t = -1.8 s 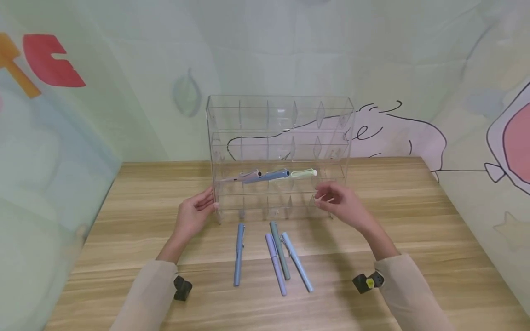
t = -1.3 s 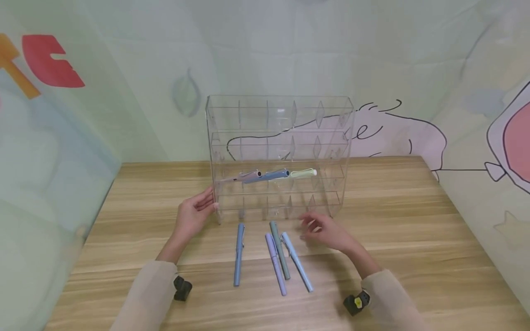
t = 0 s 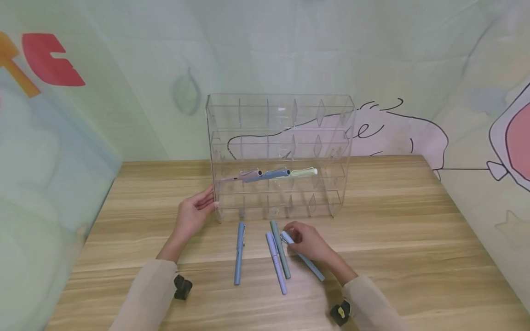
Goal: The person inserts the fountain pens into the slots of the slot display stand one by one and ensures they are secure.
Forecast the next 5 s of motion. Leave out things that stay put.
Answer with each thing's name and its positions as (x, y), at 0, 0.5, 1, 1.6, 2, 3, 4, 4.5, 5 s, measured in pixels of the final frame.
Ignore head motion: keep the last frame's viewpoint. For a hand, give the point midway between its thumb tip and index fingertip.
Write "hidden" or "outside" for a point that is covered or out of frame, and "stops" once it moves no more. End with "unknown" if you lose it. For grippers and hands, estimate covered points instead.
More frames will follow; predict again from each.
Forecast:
light blue fountain pen: (303, 257) (305, 255) (311, 247) (313, 240) (324, 211) (340, 166) (334, 165) (323, 172) (321, 173)
right hand: (275, 237) (280, 233) (288, 224) (299, 213) (318, 190) (345, 150) (336, 157) (326, 169) (323, 171)

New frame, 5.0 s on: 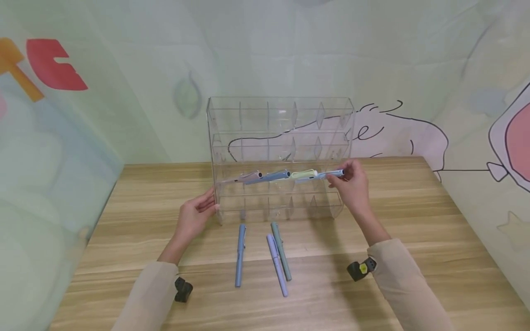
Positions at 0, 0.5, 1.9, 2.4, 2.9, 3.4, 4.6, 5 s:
right hand: (323, 173) (323, 172) (330, 172) (330, 185) (305, 215) (279, 227) (266, 229) (269, 231)

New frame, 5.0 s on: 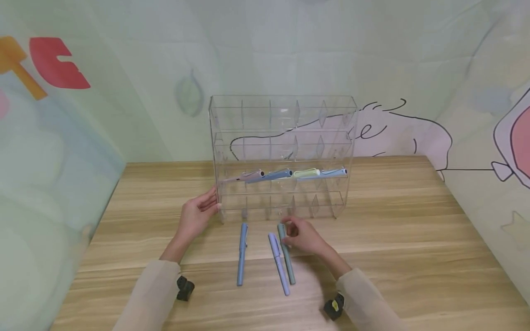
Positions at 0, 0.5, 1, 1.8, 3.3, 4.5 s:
gray-green fountain pen: (287, 254) (287, 254) (294, 252) (296, 248) (359, 184) (361, 166)
right hand: (271, 230) (269, 230) (272, 232) (277, 224) (362, 168) (363, 160)

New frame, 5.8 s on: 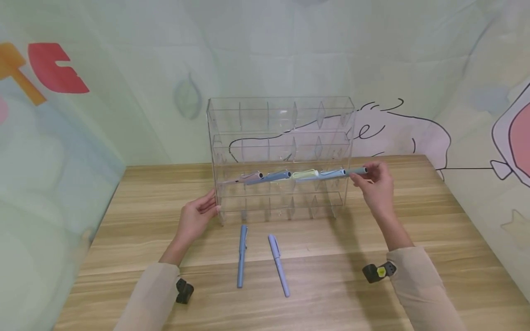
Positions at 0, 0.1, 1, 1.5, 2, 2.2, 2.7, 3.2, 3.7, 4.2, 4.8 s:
right hand: (346, 170) (347, 170) (351, 168) (351, 169) (351, 170) (353, 172) (339, 198) (292, 227) (263, 237) (260, 241) (260, 240)

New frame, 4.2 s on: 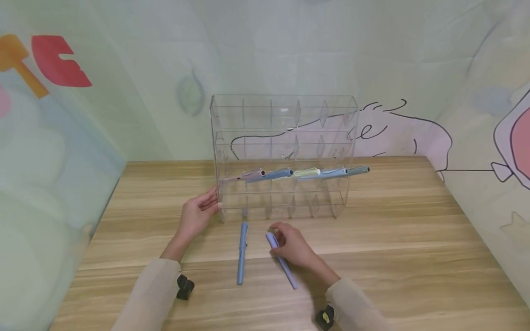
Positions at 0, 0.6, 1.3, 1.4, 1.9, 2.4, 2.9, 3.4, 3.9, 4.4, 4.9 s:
lavender fountain pen: (282, 260) (283, 258) (285, 232) (284, 228) (280, 215) (271, 201) (261, 197) (248, 201) (243, 204) stops
right hand: (260, 238) (261, 238) (273, 211) (275, 209) (279, 202) (271, 194) (260, 193) (248, 198) (244, 201) (252, 198) (251, 200)

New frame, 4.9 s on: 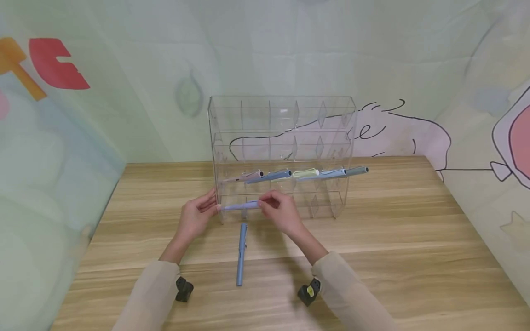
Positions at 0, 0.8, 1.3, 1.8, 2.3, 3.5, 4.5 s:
steel blue fountain pen: (241, 255) (241, 255) (241, 255) (241, 255) (241, 255) (241, 260) (236, 269)
right hand: (250, 201) (249, 203) (255, 213) (244, 231) (236, 231) (234, 233) (242, 246)

